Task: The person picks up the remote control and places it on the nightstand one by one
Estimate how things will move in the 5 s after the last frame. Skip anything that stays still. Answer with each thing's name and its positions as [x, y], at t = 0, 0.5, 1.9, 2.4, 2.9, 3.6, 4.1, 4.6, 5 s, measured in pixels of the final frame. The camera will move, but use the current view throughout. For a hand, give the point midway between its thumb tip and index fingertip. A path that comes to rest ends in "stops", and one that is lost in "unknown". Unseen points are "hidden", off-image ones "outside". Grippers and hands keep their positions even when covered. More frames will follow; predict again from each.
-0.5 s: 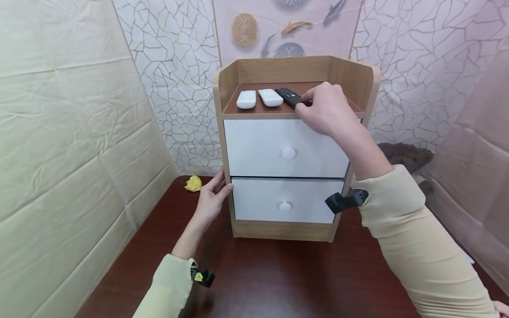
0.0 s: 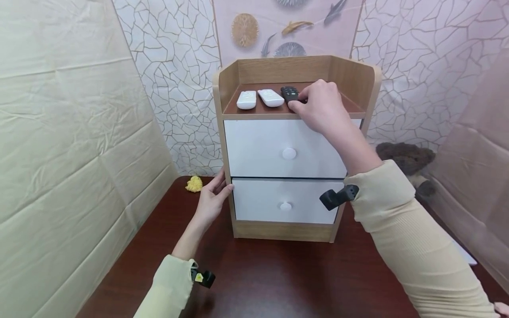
slim white remote control: [464, 253] [464, 253] [464, 253] [464, 253] [445, 241] [445, 239] [446, 240] [445, 239] [451, 240]
right hand: [297, 103] [309, 93] [453, 200] [449, 220] [451, 232] [454, 241] [455, 249] [452, 247] [459, 245]

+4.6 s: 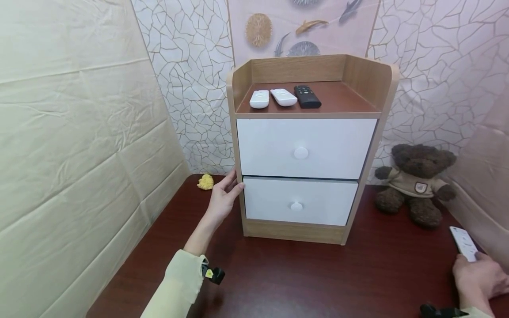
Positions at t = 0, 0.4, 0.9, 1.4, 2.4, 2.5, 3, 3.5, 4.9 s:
slim white remote control: [466, 246] [474, 246] [477, 234] [475, 206] [450, 158] [442, 152] [403, 120] [371, 95] [338, 97]
right hand: [473, 255] [481, 253] [484, 241] [483, 217] [466, 173] [460, 168] [425, 136] [388, 103] [347, 98]

